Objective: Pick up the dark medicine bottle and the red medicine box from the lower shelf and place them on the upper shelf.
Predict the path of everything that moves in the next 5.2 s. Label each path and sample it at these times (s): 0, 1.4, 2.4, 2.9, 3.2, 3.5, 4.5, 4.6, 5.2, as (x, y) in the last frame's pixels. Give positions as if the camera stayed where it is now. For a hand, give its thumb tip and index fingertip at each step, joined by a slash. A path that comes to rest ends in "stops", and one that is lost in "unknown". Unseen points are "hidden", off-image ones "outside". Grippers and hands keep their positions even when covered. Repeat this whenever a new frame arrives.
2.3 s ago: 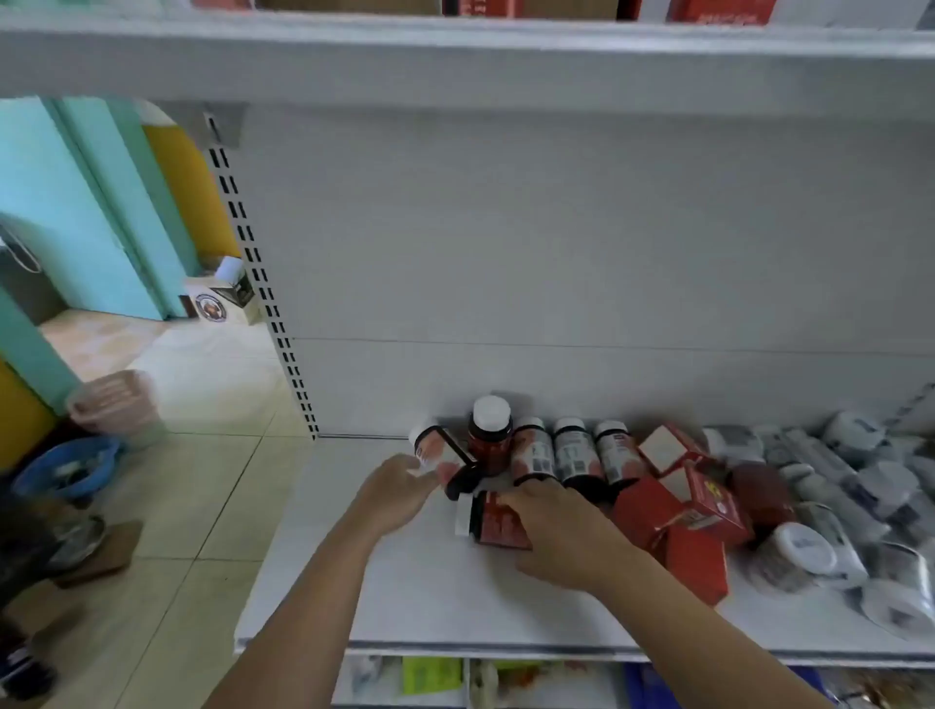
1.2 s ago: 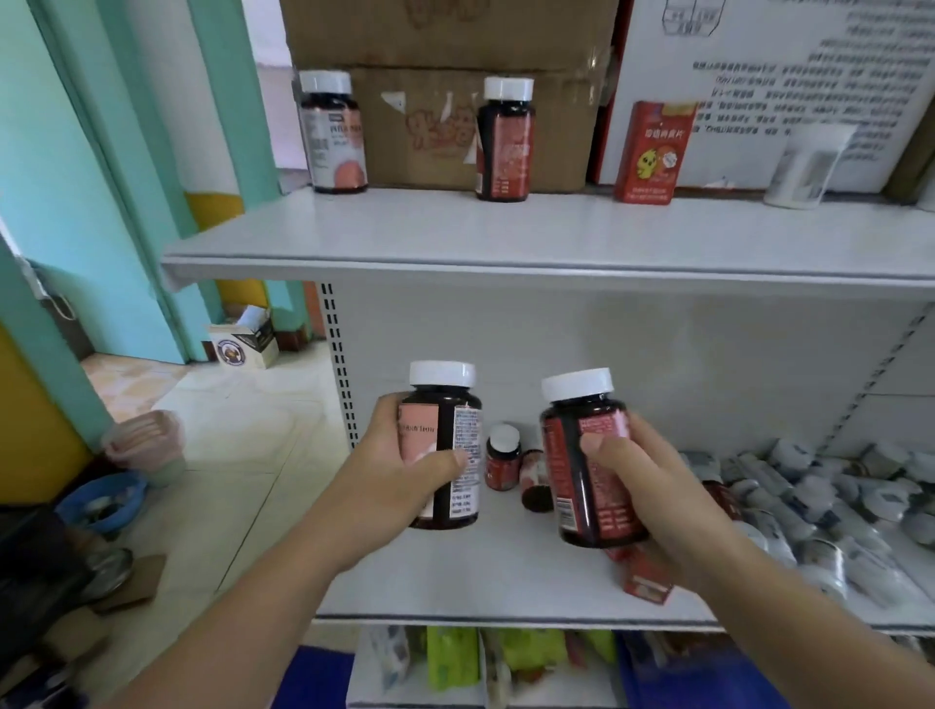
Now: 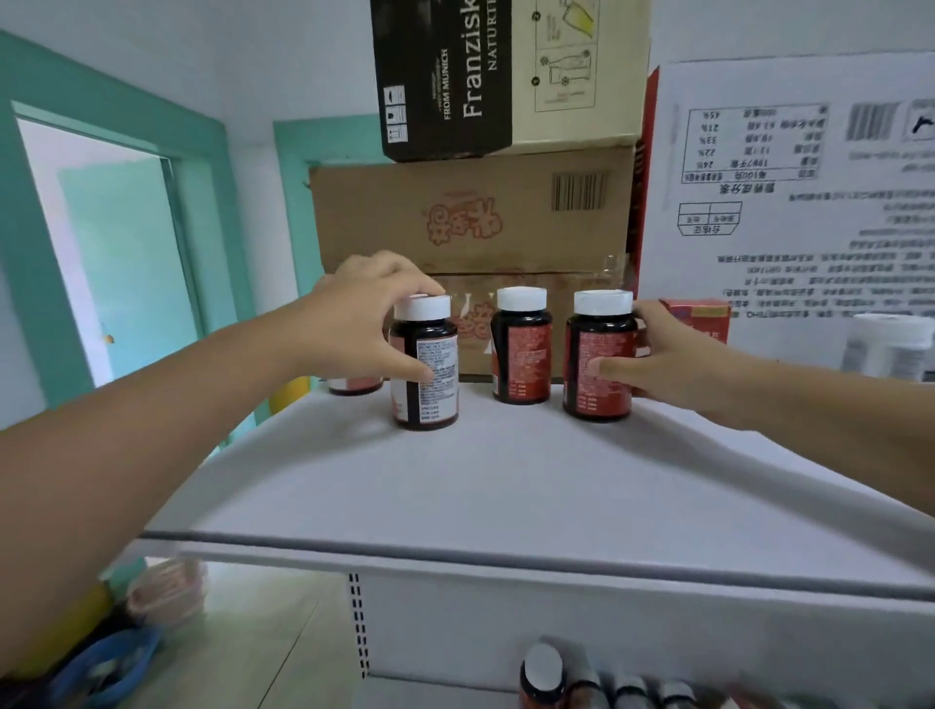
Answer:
dark bottle with pink and white label: (424, 363) (405, 354) stops
dark bottle with red label: (600, 355) (579, 339) stops
dark bottle with red label: (542, 678) (542, 678) (542, 678) (543, 690) (513, 702) outside (369, 419) (378, 403) (478, 374)
dark bottle with pink and white label: (586, 691) (586, 691) (586, 691) outside outside outside (672, 394) (639, 390) (624, 382)
left hand: (436, 369)/(450, 294) (396, 411)/(396, 386) outside outside/(543, 669) (536, 704)/(506, 674) (496, 688)/(477, 665) (390, 401)/(390, 344) (396, 366)/(379, 328) (491, 387)/(490, 301)
right hand: (588, 365)/(598, 313) (618, 454)/(621, 447) outside outside/(599, 701) outside outside (638, 426)/(609, 373) (599, 418)/(600, 361) (613, 410)/(611, 312)

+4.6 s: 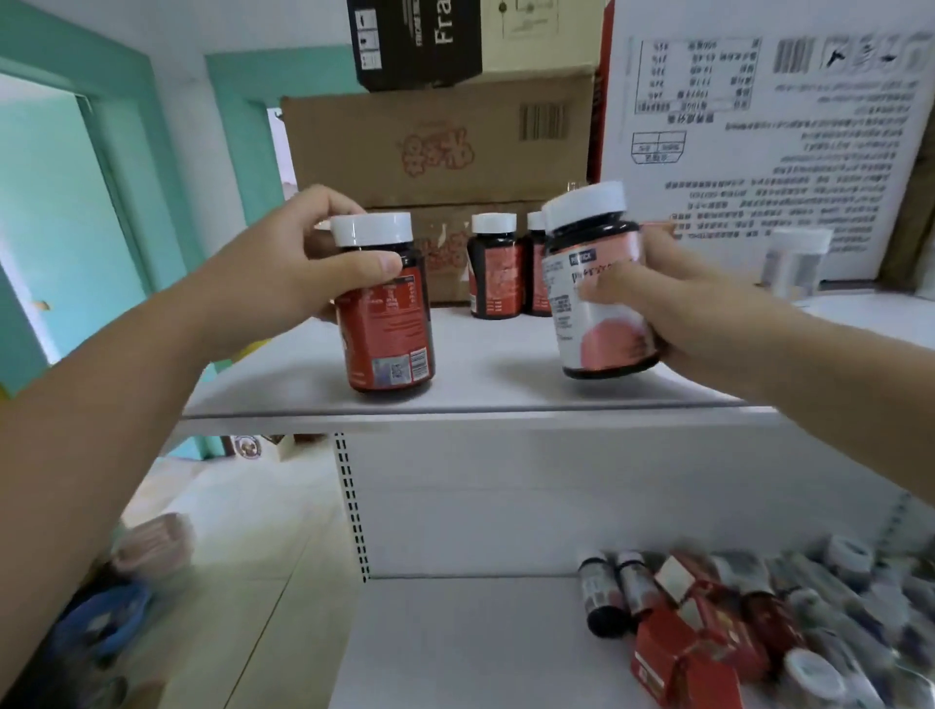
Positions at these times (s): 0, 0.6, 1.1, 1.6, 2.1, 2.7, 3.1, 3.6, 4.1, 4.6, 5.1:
dark bottle with red label: (383, 304) (465, 285) (499, 274) stops
dark bottle with pink and white label: (599, 282) (586, 283) (603, 283) (493, 292) (385, 280) (383, 276) (378, 269) stops
red medicine box: (662, 651) (662, 651) (662, 651) (662, 651) (662, 651) (662, 651) (662, 651) (662, 651) (662, 651) (663, 628) (663, 647)
red medicine box: (709, 684) (709, 684) (709, 684) (709, 684) (709, 684) (709, 684) (709, 684) (709, 684) (709, 684) (715, 698) (777, 662)
left hand: (405, 259)/(383, 234) (477, 290)/(472, 217) (506, 289)/(496, 213) (374, 352)/(369, 334) (356, 357)/(351, 345) (351, 354)/(352, 340) (344, 358)/(340, 341) (435, 459)/(426, 404) (561, 654)/(552, 617) (680, 663)/(652, 609) (654, 635)/(643, 599)
right hand: (569, 290)/(568, 253) (578, 302)/(576, 221) (594, 302)/(594, 223) (482, 309)/(482, 220) (370, 289)/(382, 210) (368, 304)/(415, 264) (447, 357)/(449, 331) (813, 501)/(793, 442) outside/(820, 683) outside/(716, 658) (780, 649)/(779, 607)

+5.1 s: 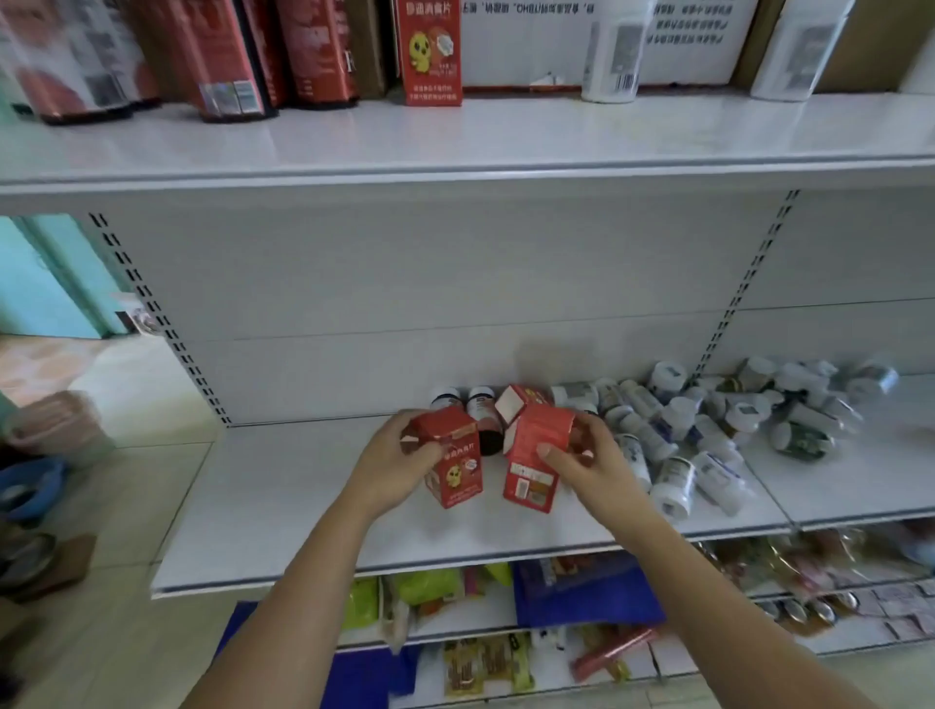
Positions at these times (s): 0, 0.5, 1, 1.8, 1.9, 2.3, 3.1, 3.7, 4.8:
dark bottle with pink and white label: (446, 401) (446, 401) (446, 401) (446, 401) (446, 401) (446, 401) (446, 401) (446, 401) (437, 424)
red medicine box: (451, 456) (331, 311) (431, 40) (442, 50) (446, 49) (460, 47) stops
red medicine box: (538, 458) (602, 272) (573, 29) (501, 41) (503, 40) (516, 44) stops
left hand: (440, 446)/(439, 419) (259, 189)/(319, 143) outside (429, 44)/outside (438, 44)/outside (455, 42)/outside (408, 92)/(415, 86) (309, 338)/(314, 300) (444, 413)/(436, 429)
right hand: (536, 447)/(556, 416) (621, 192)/(644, 99) outside (494, 47)/outside (494, 50)/outside (508, 47)/outside (570, 75)/(564, 89) (641, 369)/(631, 326) (468, 416)/(476, 415)

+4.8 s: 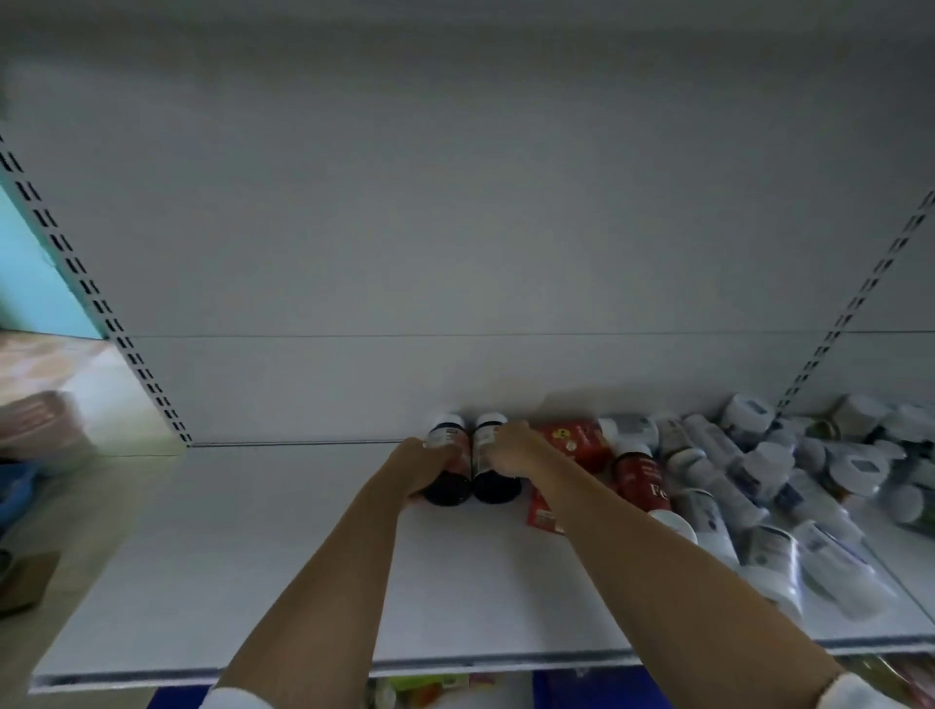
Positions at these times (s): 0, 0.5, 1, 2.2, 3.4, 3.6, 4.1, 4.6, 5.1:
dark bottle with pink and white label: (447, 459) (432, 454) (388, 392) outside outside outside stops
dark bottle with pink and white label: (494, 458) (493, 464) (589, 405) outside outside outside stops
left hand: (457, 445)/(446, 465) (453, 449)/(439, 451) (341, 429)/(375, 300) outside outside outside unknown
right hand: (488, 451)/(498, 449) (455, 462)/(467, 475) (586, 445)/(554, 361) unknown

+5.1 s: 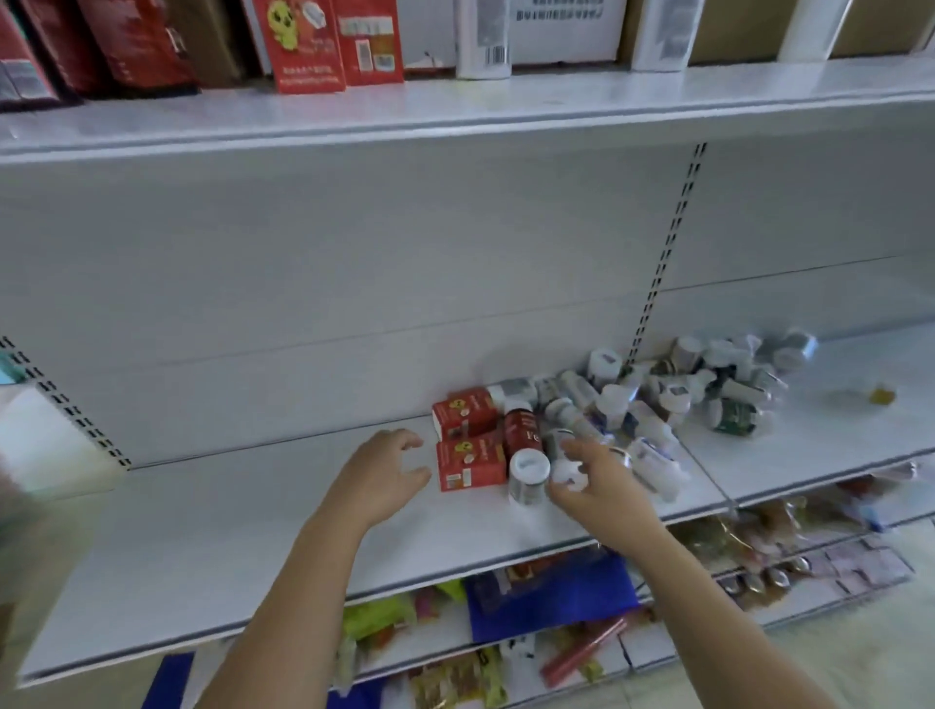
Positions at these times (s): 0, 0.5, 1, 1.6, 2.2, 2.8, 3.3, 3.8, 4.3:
red medicine box: (470, 462) (471, 450) (431, 417) (242, 212) outside (375, 8) outside (382, 22) (382, 22)
white jar with gold label: (527, 475) (532, 459) (549, 410) (572, 179) (555, 5) (561, 20) (575, 26) (551, 30) (536, 33)
left hand: (430, 469)/(422, 439) (477, 469)/(462, 454) (441, 437)/(428, 410) (265, 261)/(248, 135) (433, 21)/outside (396, 40)/outside outside (504, 31)/outside (503, 38)/outside
right hand: (547, 487)/(557, 453) (518, 464)/(537, 429) (563, 409)/(516, 403) (547, 164)/(542, 17) (531, 20)/outside (562, 51)/outside (579, 53)/outside (565, 47)/outside (555, 47)/outside

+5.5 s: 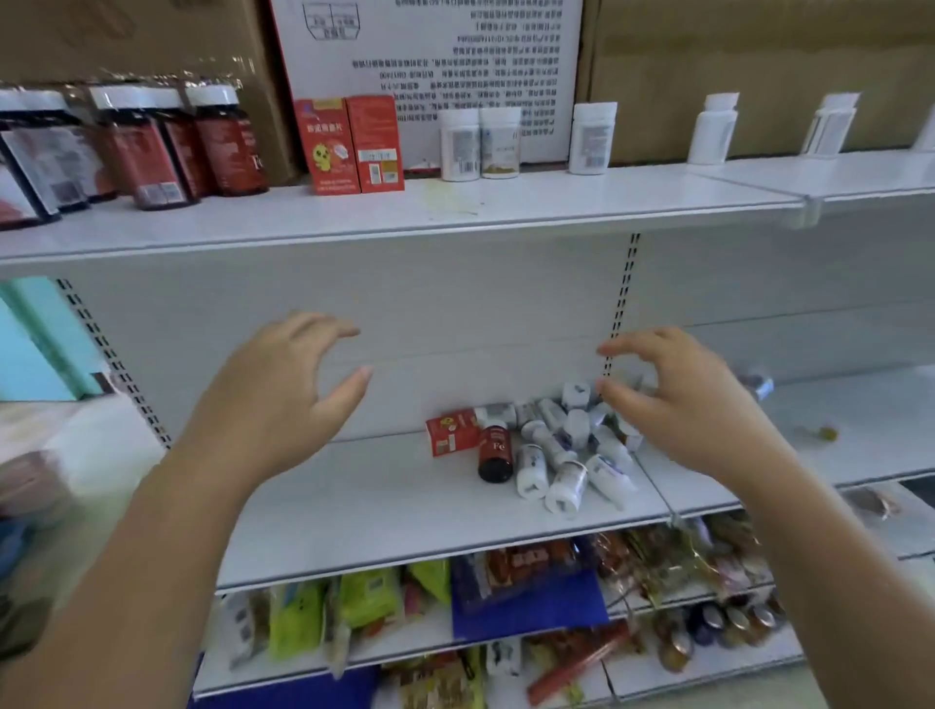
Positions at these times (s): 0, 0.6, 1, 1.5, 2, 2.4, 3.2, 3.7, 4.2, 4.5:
red medicine box: (454, 431) (454, 431) (460, 432) (439, 418) (350, 359) (307, 164) (331, 161) (393, 130) stops
dark bottle with red Fe label: (494, 450) (494, 450) (492, 463) (496, 409) (500, 329) (445, 146) (442, 157) (295, 159) (240, 153) (239, 153)
left hand: (366, 365)/(355, 332) (427, 461)/(411, 441) (453, 445)/(447, 409) (449, 404)/(451, 406) (370, 315)/(339, 303) (316, 105)/(270, 88) (340, 170)/(327, 108) (182, 218)/(192, 195) (131, 222)/(161, 226) (147, 225)/(165, 219)
right hand: (595, 376)/(591, 344) (511, 452)/(522, 444) (476, 440)/(508, 423) (481, 394)/(489, 386) (467, 305)/(474, 279) (421, 115)/(418, 90) (425, 170)/(420, 102) (252, 178)/(257, 104) (193, 169)/(226, 118) (206, 182)/(244, 143)

